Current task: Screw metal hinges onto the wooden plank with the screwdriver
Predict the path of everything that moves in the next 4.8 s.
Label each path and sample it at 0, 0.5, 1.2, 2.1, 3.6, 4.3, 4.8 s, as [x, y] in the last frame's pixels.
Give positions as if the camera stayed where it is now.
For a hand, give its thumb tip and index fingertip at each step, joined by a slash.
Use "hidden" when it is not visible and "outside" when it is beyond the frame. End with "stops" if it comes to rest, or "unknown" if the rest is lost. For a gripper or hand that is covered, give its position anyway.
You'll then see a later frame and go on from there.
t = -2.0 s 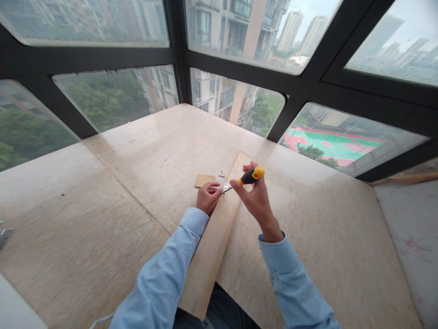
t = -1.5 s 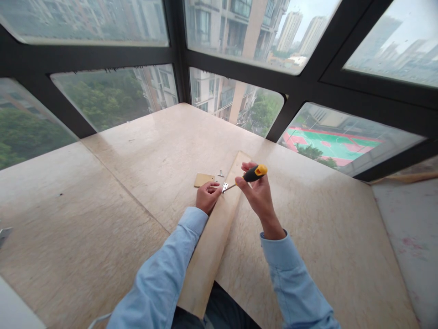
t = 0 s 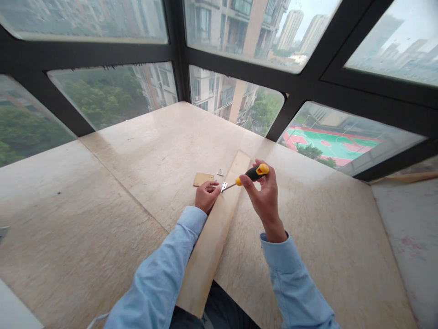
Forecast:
yellow and black screwdriver: [248, 176] [250, 176] [252, 175] [256, 179] stops
right hand: [243, 177]/[255, 162] [244, 177]/[258, 161] [246, 175]/[260, 169] [252, 175]/[267, 164] [256, 181]/[266, 164] [249, 178]/[264, 167] [255, 178]/[266, 159]

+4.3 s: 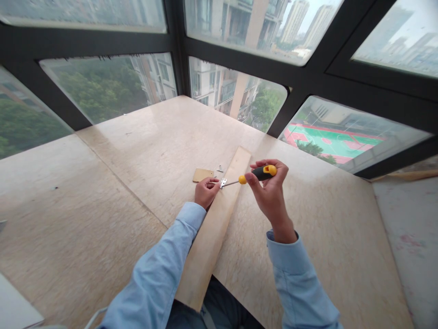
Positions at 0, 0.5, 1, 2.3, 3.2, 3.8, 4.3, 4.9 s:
yellow and black screwdriver: [254, 175] [256, 175] [258, 178] [257, 181] [230, 186] stops
right hand: [250, 174]/[266, 163] [256, 174]/[268, 155] [256, 179]/[275, 149] [240, 179]/[247, 180] [225, 185]/[222, 183] [227, 188]/[221, 183] [224, 184]/[225, 183] [225, 184]/[225, 183]

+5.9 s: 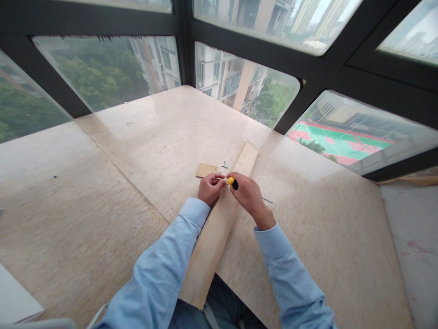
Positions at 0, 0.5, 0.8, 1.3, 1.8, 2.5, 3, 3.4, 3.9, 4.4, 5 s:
yellow and black screwdriver: [235, 184] [236, 183] [238, 182] [237, 183] [236, 183] [242, 180] [240, 180] [243, 178] [243, 179] [248, 176] [228, 159]
small metal screw: hidden hidden hidden hidden hidden [230, 181] [230, 179] [232, 178] [232, 179] [235, 176] [223, 167]
right hand: [233, 183]/[226, 178] [230, 181]/[228, 179] [229, 181]/[229, 175] [232, 183]/[228, 175] [232, 183]/[227, 178] [233, 180]/[232, 172] [232, 178]/[232, 170] [235, 176]/[236, 169] [234, 178]/[235, 168] [238, 174]/[240, 167] [226, 163]/[226, 161]

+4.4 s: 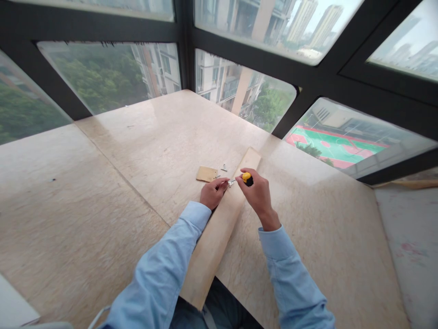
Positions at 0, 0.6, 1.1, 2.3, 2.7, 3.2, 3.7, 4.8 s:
yellow and black screwdriver: [248, 179] [228, 162] [245, 172] [236, 222] [237, 222] [235, 222] [234, 222] [234, 225]
small metal hinge: [231, 183] [228, 183] [227, 182] [220, 181] [210, 178] [190, 173] stops
small metal screw: [235, 179] [222, 170] hidden hidden hidden hidden hidden hidden
left hand: [226, 184]/[230, 181] [225, 183]/[226, 181] [223, 181]/[226, 180] [218, 178]/[220, 177] [209, 177]/[210, 175] [190, 178]/[190, 172] [194, 173]/[190, 171] [198, 174]/[190, 167]
right hand: [239, 177]/[240, 171] [226, 167]/[226, 164] [240, 175]/[241, 174] [229, 224]/[232, 214] [228, 224]/[232, 215] [227, 223]/[232, 213] [226, 223]/[235, 208] [228, 225]/[238, 208]

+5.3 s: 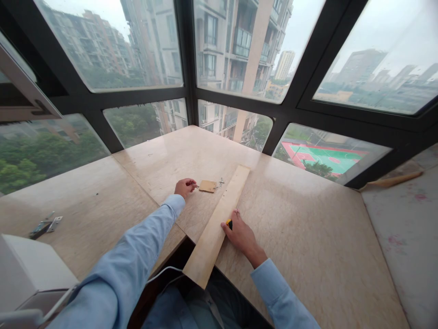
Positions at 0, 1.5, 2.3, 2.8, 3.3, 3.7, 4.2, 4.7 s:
yellow and black screwdriver: [229, 224] [211, 203] [200, 179] [205, 181] [208, 175] stops
long wooden plank: [218, 225] [207, 199] [205, 198] [204, 199] [206, 196] [209, 195] [212, 202] [212, 202]
left hand: [200, 186]/[196, 185] [200, 188]/[199, 182] [216, 204]/[211, 193] [216, 204]/[210, 192] [213, 201]/[210, 192] [213, 202]/[210, 193] [260, 203]/[257, 193] [275, 229]/[270, 238]
right hand: [224, 223]/[232, 211] [207, 202]/[218, 194] [200, 179]/[200, 180] [207, 181]/[204, 180] [269, 214]/[261, 209] [316, 267]/[308, 261] [321, 264]/[312, 259] [323, 262]/[316, 258]

